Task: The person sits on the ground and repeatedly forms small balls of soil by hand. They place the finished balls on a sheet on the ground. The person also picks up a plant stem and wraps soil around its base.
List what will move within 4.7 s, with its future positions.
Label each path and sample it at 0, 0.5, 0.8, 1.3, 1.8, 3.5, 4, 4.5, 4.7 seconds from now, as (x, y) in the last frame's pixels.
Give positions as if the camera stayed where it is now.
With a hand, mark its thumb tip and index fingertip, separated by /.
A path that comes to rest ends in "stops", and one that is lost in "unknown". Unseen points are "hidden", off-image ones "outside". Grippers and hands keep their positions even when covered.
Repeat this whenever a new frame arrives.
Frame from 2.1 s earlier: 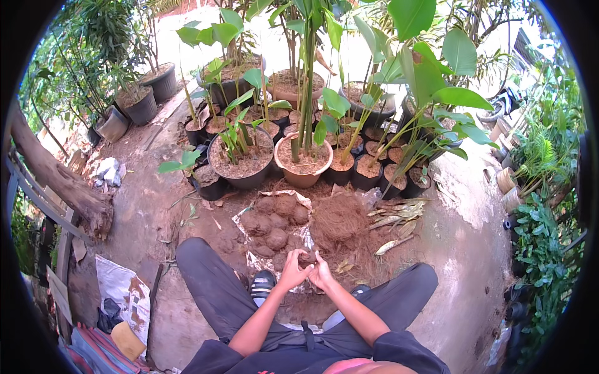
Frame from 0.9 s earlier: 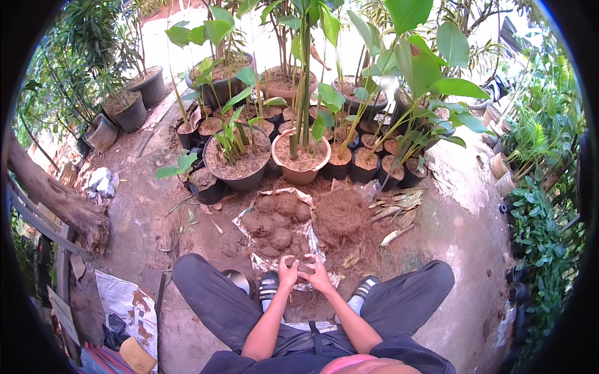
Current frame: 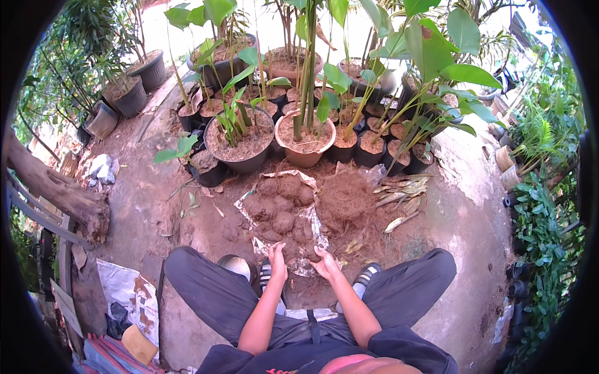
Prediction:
brown soil ball: (299, 256) (308, 257) (309, 256) (305, 255) (312, 249) (316, 252) (324, 264) (310, 254) (305, 253)
left hand: (282, 244)/(279, 242) (303, 248)/(304, 251) (301, 245)/(303, 248) (306, 248)/(301, 248) (313, 248)/(302, 241) (314, 263)/(310, 241) (320, 271)/(323, 251) (310, 265)/(305, 245) (306, 264)/(300, 245)
right hand: (316, 248)/(312, 245) (311, 248)/(311, 247) (314, 247)/(313, 244) (309, 252)/(309, 246) (317, 246)/(318, 249) (330, 243)/(316, 241) (331, 253)/(328, 250) (322, 242)/(310, 239) (314, 242)/(301, 240)

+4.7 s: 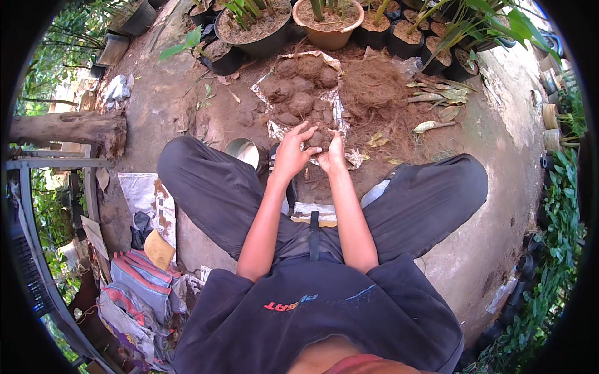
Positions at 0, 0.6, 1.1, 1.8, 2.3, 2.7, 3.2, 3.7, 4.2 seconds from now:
brown soil ball: (320, 139) (331, 144) (340, 149) (343, 154) (328, 155) (340, 137) (341, 142) (323, 147) (320, 147)
left hand: (318, 151)/(313, 128) (330, 142)/(322, 129) (339, 138)/(335, 135) (342, 153)/(336, 134) (324, 151)/(321, 143) (340, 140)/(331, 118) (347, 141)/(326, 135) (317, 137)/(326, 137) (311, 135)/(317, 135)
right hand: (332, 129)/(318, 125) (346, 141)/(331, 133) (350, 142)/(335, 137) (353, 147)/(342, 144) (333, 146)/(324, 147) (340, 130)/(344, 130) (352, 133)/(355, 128) (323, 135)/(326, 133) (325, 140)/(323, 134)

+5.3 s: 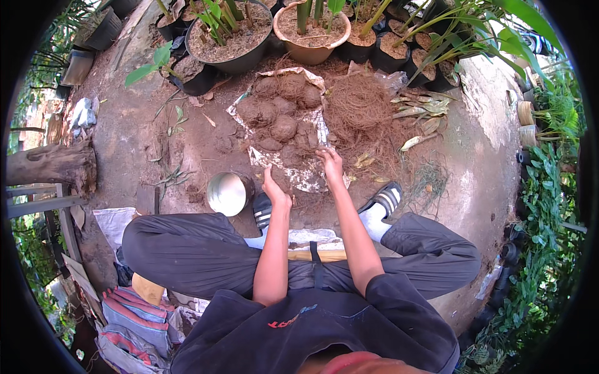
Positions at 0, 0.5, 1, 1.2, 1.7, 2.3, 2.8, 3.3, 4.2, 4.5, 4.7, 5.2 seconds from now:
brown soil ball: (279, 179) (278, 177) (277, 177) (284, 178) (302, 171) (300, 177) (318, 180) (308, 186) (303, 186) (316, 182) (323, 182) (314, 188)
small soil clump: hidden hidden (300, 160) (324, 154) (324, 155) hidden hidden hidden hidden hidden hidden hidden
left hand: (268, 165)/(274, 166) (265, 170)/(268, 169) (264, 171)/(268, 172) (272, 169)/(277, 171) (287, 163)/(295, 159) (280, 166)/(286, 166) (325, 177)/(323, 162) (315, 182)/(310, 179) (295, 175)/(307, 174) (304, 173)/(316, 170) (325, 179)/(312, 164) (319, 181)/(318, 176)
right hand: (324, 150)/(320, 147) (288, 163)/(283, 145) (297, 167)/(301, 155) (317, 152)/(321, 146) (329, 156)/(330, 144) (317, 176)/(316, 165) (327, 166)/(314, 165) (317, 175)/(303, 176) (302, 183)/(304, 170) (325, 172)/(318, 167) (331, 169)/(321, 165) (317, 176)/(309, 174)

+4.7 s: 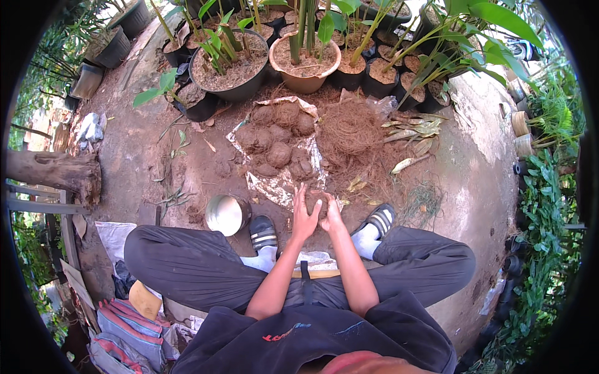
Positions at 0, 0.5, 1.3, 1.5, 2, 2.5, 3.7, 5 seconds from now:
brown soil ball: (317, 205) (309, 211) (297, 203) (297, 206) (306, 205) (311, 206) (292, 209) (292, 205)
left hand: (319, 202)/(307, 188) (313, 204)/(312, 199) (309, 201)/(303, 197) (295, 198)/(292, 198) (300, 198)/(300, 193) (321, 205)/(306, 188) (280, 195)/(287, 196) (294, 195)/(290, 197)
right hand: (326, 193)/(316, 189) (312, 200)/(305, 198) (327, 188)/(302, 196) (319, 190)/(305, 199) (316, 193)/(306, 190) (320, 197)/(308, 198) (290, 205)/(298, 190) (315, 190)/(300, 194)

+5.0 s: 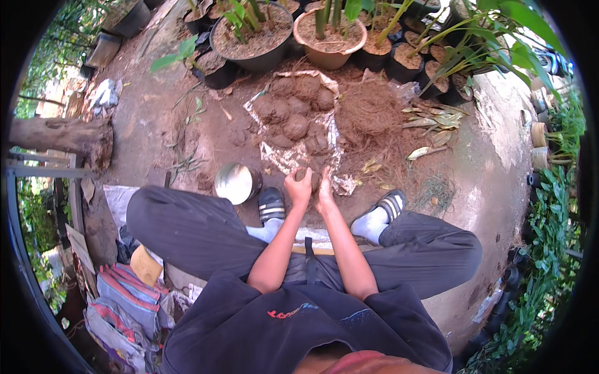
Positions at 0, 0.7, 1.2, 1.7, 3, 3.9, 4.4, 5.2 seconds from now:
brown soil ball: (305, 179) (318, 177) (305, 175) (309, 180) (297, 183) (311, 182) (317, 179) (322, 195)
left hand: (308, 169)/(304, 170) (306, 166)/(307, 158) (308, 164)/(307, 164) (299, 165)/(303, 166) (289, 172)/(291, 174) (310, 170)/(316, 168) (322, 176)/(315, 169) (328, 197)/(322, 182)
right hand: (330, 166)/(314, 169) (325, 159)/(315, 163) (317, 162)/(304, 163) (324, 161)/(321, 167) (331, 165)/(332, 154) (310, 186)/(318, 170) (332, 177)/(333, 171) (324, 182)/(317, 185)

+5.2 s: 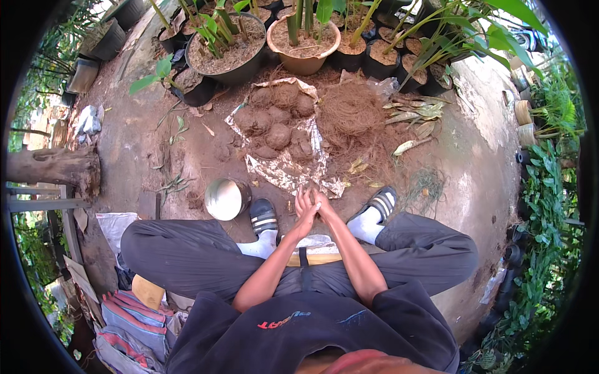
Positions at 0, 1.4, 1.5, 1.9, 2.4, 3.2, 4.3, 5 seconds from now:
brown soil ball: (312, 201) (298, 195) (297, 196) (303, 197) (319, 194) (310, 194) (311, 188) (301, 186)
left hand: (318, 203)/(310, 188) (301, 187)/(295, 188) (292, 185)/(289, 186) (292, 185)/(300, 183) (329, 197)/(322, 180) (311, 186)/(308, 185) (322, 202)/(314, 181) (310, 198)/(301, 176)
right hand: (312, 187)/(306, 191) (312, 184)/(310, 190) (310, 183)/(314, 185) (296, 192)/(296, 184) (329, 178)/(316, 177) (319, 185)/(309, 182) (341, 169)/(311, 175) (319, 175)/(303, 180)

